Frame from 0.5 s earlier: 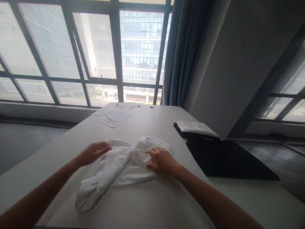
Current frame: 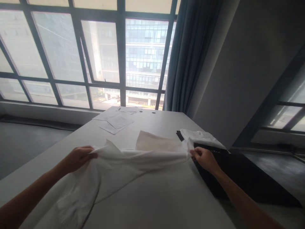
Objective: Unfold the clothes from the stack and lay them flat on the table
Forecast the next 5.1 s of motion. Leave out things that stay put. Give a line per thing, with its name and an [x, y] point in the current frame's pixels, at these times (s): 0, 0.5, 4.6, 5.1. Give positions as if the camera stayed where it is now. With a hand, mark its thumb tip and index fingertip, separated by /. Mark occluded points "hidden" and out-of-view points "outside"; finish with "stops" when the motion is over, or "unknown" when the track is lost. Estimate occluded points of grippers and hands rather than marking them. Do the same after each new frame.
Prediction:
large white shirt: [129, 170] [112, 172] [71, 150] [71, 150]
white T-shirt: [203, 137] [203, 137] [179, 122] [144, 134]
left hand: [99, 154]/[97, 158] [74, 169]/[77, 173] [108, 140]/[110, 142] [135, 134]/[135, 134]
right hand: [190, 148]/[193, 154] [159, 165]/[152, 152] [185, 101]/[184, 102] [157, 118]/[156, 121]

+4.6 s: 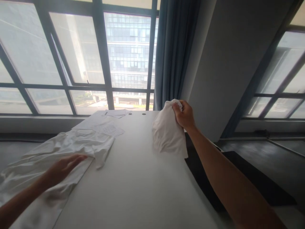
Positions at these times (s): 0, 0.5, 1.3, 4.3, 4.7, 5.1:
white T-shirt: [169, 130] [128, 148] [132, 153] [61, 154] stops
plain black shirt: hidden [184, 142] [184, 142] [190, 138] [170, 133] [134, 161]
left hand: [83, 161]/[89, 161] [119, 148]/[119, 148] [120, 153]/[118, 153] [86, 157]/[81, 155] unknown
right hand: [173, 105]/[173, 105] [144, 125]/[143, 128] [154, 118]/[154, 118] [182, 137]/[184, 139] [177, 114]/[176, 120] [146, 128]/[145, 132]

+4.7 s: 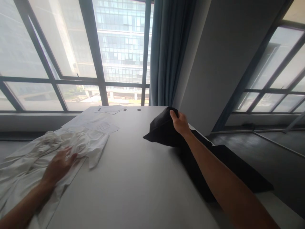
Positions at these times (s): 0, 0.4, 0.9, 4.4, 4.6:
plain black shirt: [164, 129] [128, 160] [130, 170] [42, 151] [42, 151]
black T-shirt with white and yellow logo: [203, 140] [203, 140] [203, 140] [190, 136] [190, 137]
right hand: [172, 110]/[171, 116] [141, 125]/[139, 128] [150, 169]/[144, 159] [180, 145]/[181, 140] [181, 141]/[180, 140]

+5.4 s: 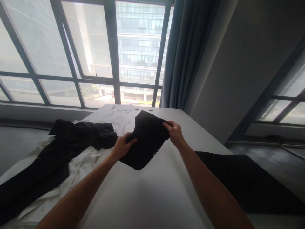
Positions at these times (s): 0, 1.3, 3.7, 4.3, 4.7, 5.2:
black T-shirt with white and yellow logo: [144, 139] [134, 138] [71, 149] stops
black T-shirt with pink lettering: [245, 181] [245, 181] [249, 181] [168, 165] [161, 154] [146, 162]
left hand: [137, 139]/[136, 135] [117, 125]/[115, 125] unknown
right hand: [163, 122]/[163, 123] [152, 134]/[157, 130] [197, 162]/[197, 156] [169, 142]/[173, 137] [179, 130]/[186, 133] [160, 161]/[161, 156]

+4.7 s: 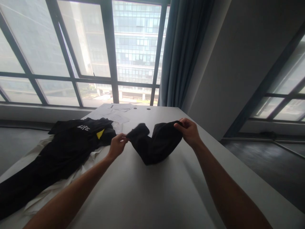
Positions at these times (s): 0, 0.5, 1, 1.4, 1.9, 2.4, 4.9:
black T-shirt with pink lettering: [155, 145] [143, 154] [142, 152] [148, 160] [149, 158] [153, 160] hidden
left hand: [131, 137]/[128, 138] [110, 136]/[109, 135] [100, 157]/[104, 154] [112, 155]/[108, 151] [103, 166]/[118, 160] [106, 162]/[110, 159] unknown
right hand: [173, 125]/[180, 128] [157, 155]/[158, 151] [189, 135]/[188, 133] [178, 149]/[171, 140] [183, 127]/[184, 125] [164, 147]/[161, 141] [124, 139]/[125, 131]

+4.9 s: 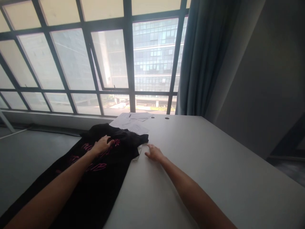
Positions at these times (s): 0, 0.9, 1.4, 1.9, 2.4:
black T-shirt with pink lettering: hidden [85, 170] [82, 174] [80, 186] [103, 191]
right hand: [145, 154]/[146, 144] [196, 171]/[194, 164] [193, 167]/[190, 161] unknown

